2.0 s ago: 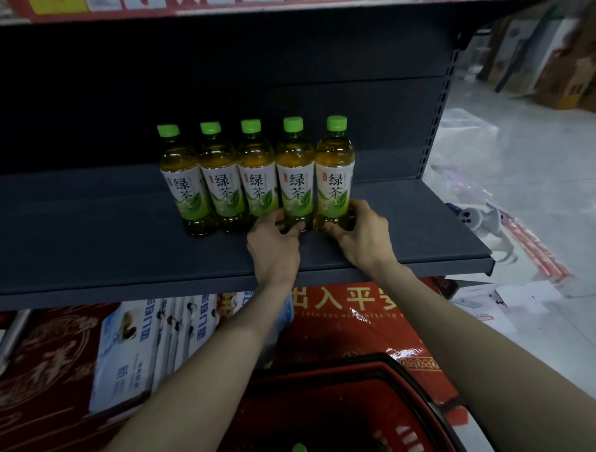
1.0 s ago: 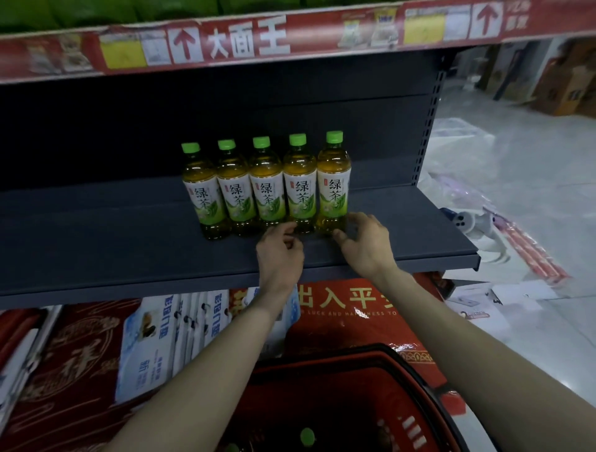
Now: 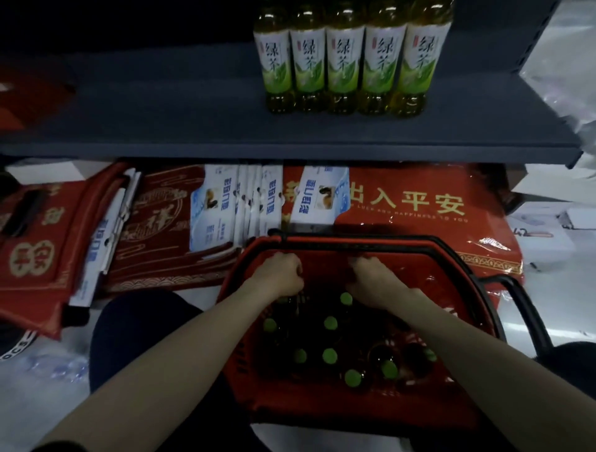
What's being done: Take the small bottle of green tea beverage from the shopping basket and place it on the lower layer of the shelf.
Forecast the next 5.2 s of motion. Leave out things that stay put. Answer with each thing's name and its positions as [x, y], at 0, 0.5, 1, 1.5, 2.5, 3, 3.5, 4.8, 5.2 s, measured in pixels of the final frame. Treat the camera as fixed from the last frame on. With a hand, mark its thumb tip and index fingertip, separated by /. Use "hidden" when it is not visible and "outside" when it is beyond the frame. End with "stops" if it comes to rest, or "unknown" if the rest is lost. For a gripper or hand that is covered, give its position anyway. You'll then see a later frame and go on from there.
small green tea bottle: [287, 309] [288, 307] [291, 304] [305, 296] [357, 185] [418, 111] [442, 64] [445, 71] [458, 60]
small green tea bottle: [346, 310] [347, 310] [358, 310] [357, 301] [414, 190] [480, 102] [496, 74] [489, 69] [505, 62]
left hand: [300, 280]/[301, 274] [280, 306]/[280, 294] [280, 293]/[281, 292] [300, 285]/[296, 275] [366, 128]/[358, 132] [453, 15]/[413, 53] outside/[439, 6] [445, 121]/[429, 106] [460, 108]/[436, 99]
right hand: [346, 289]/[343, 270] [354, 313]/[336, 291] [369, 314]/[354, 291] [367, 288]/[354, 274] [451, 126]/[437, 126] [528, 15]/[515, 8] outside [464, 114]/[498, 95] [482, 107]/[514, 92]

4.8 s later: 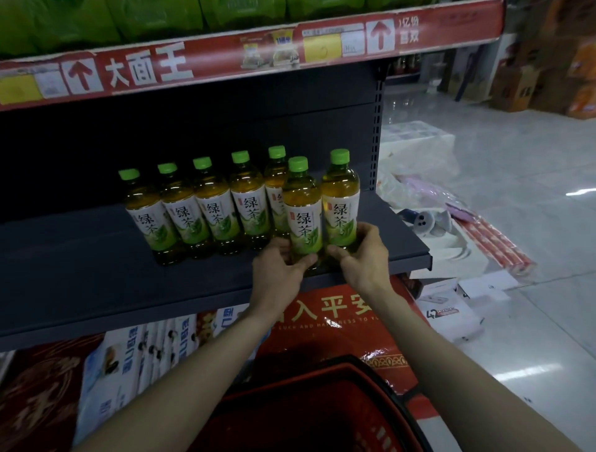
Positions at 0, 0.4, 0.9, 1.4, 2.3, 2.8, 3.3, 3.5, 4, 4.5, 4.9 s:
small green tea bottle: [304, 214] [316, 200] [319, 193] stops
small green tea bottle: [340, 205] [351, 197] [353, 190] stops
small green tea bottle: outside outside outside outside outside outside outside outside outside outside [227, 411]
left hand: [315, 255]/[299, 245] [327, 240]/[307, 232] [330, 228]/[311, 230] [320, 225]/[308, 226] [265, 298]/[271, 286] [235, 444]/[243, 440] outside outside outside outside [153, 440]/[155, 425]
right hand: [330, 246]/[351, 226] [343, 236]/[364, 219] [343, 229]/[364, 215] [339, 227]/[358, 215] [295, 297]/[295, 277] outside/[269, 441] outside outside outside [254, 428]/[258, 412] [239, 360]/[238, 361]

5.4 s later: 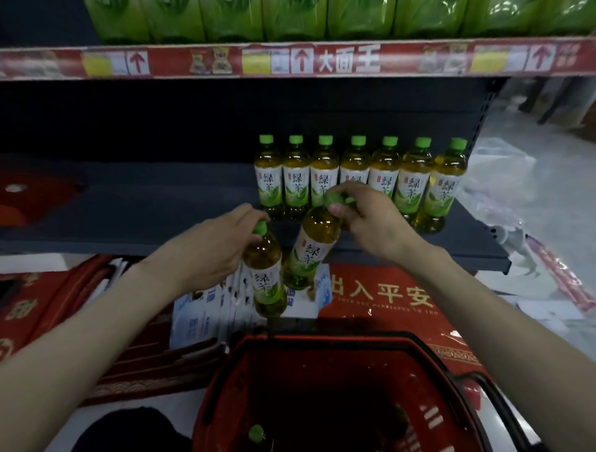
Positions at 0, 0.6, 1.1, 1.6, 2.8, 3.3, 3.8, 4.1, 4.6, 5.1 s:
small green tea bottle: [264, 270] [258, 204] [260, 198] [264, 197] [268, 191] stops
small green tea bottle: [313, 242] [296, 199] [288, 195] [291, 193] [291, 188] [293, 211] stops
small green tea bottle: [259, 439] [259, 439] [259, 439] [259, 439] [259, 439] [259, 439] [259, 448] [259, 450] [265, 431] [279, 375]
small green tea bottle: outside outside outside outside outside outside outside outside [318, 446] [328, 387]
left hand: [250, 238]/[269, 219] [253, 177]/[263, 146] [261, 173]/[250, 149] [269, 238]/[253, 219] [265, 231]/[254, 210] [290, 314]/[299, 316] [270, 435]/[267, 424] [258, 437]/[259, 435] [263, 417]/[269, 413] [283, 358]/[268, 352]
right hand: [332, 204]/[328, 200] [306, 157]/[300, 154] [288, 166]/[294, 145] [287, 233]/[303, 215] [295, 228]/[309, 214] [311, 317]/[303, 306] outside/[314, 450] outside/[312, 450] [322, 445]/[320, 429] [335, 367]/[329, 353]

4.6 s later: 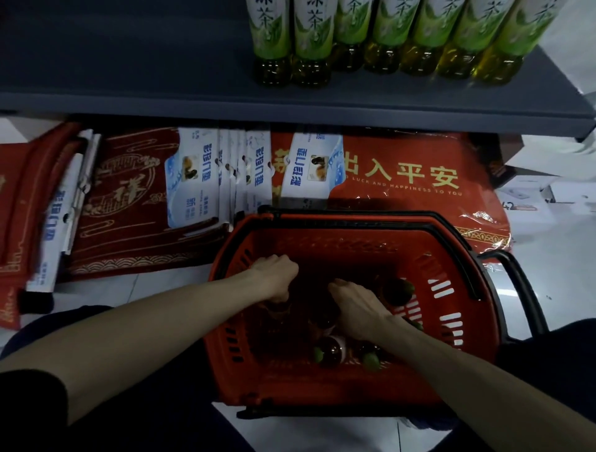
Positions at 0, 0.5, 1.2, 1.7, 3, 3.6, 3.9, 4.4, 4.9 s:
small green tea bottle: [277, 300] [293, 251] [335, 158] outside outside outside outside [363, 27] [363, 27]
small green tea bottle: [328, 312] [346, 263] [388, 170] outside [424, 1] [415, 4] [414, 1] [405, 31] [405, 31]
left hand: [274, 289]/[279, 285] [296, 235]/[278, 229] [350, 125]/[333, 120] outside [364, 31]/[344, 7] [360, 76]/[346, 57] [359, 76]/[346, 58] [350, 132]/[354, 134] [321, 281]/[322, 280]
right hand: [333, 311]/[331, 299] [352, 245]/[346, 231] [407, 118]/[394, 121] outside [406, 64]/[431, 41] [395, 69]/[422, 53] [391, 66]/[421, 55] [387, 148]/[386, 137] [356, 285]/[360, 262]

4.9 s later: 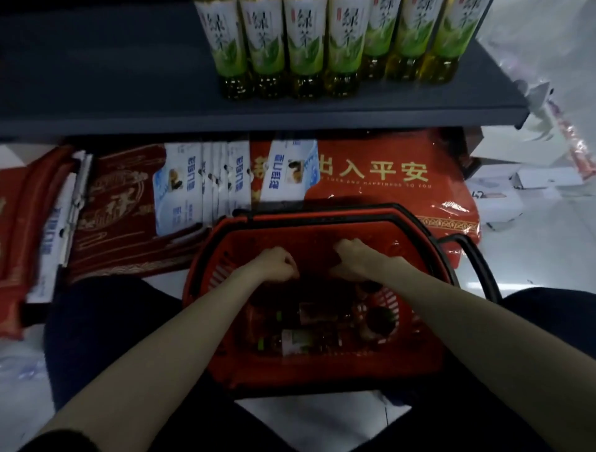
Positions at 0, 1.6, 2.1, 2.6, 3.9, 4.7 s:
small green tea bottle: [300, 342] [289, 333] [283, 292] [282, 247] [394, 3] [403, 20]
small green tea bottle: [315, 314] hidden [311, 275] [328, 232] [439, 31] [447, 24]
left hand: [296, 273]/[298, 274] [292, 334]/[289, 330] [296, 300]/[280, 284] [297, 246]/[283, 240] outside outside

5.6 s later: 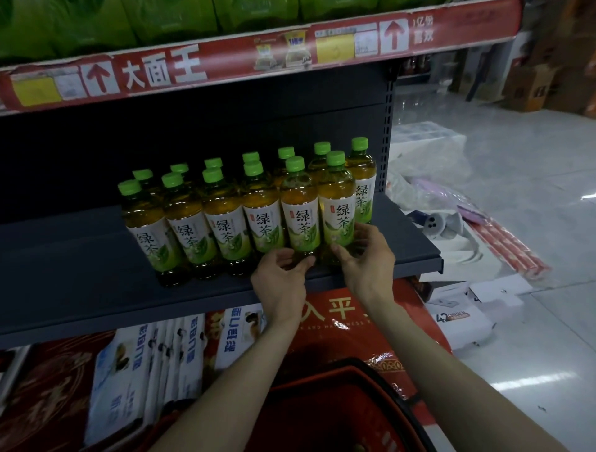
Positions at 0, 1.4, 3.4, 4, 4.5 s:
small green tea bottle: [301, 211] [296, 196] stops
small green tea bottle: outside outside [340, 431] [327, 274] [340, 217]
small green tea bottle: outside outside [362, 376] [382, 251] [379, 208]
left hand: [315, 254]/[295, 250] outside outside/[343, 404] [335, 276]/[322, 238] [349, 215]/[336, 162]
right hand: [333, 244]/[351, 225] [327, 448]/[320, 432] [352, 357]/[372, 352] [382, 200]/[394, 210] [371, 161]/[382, 162]

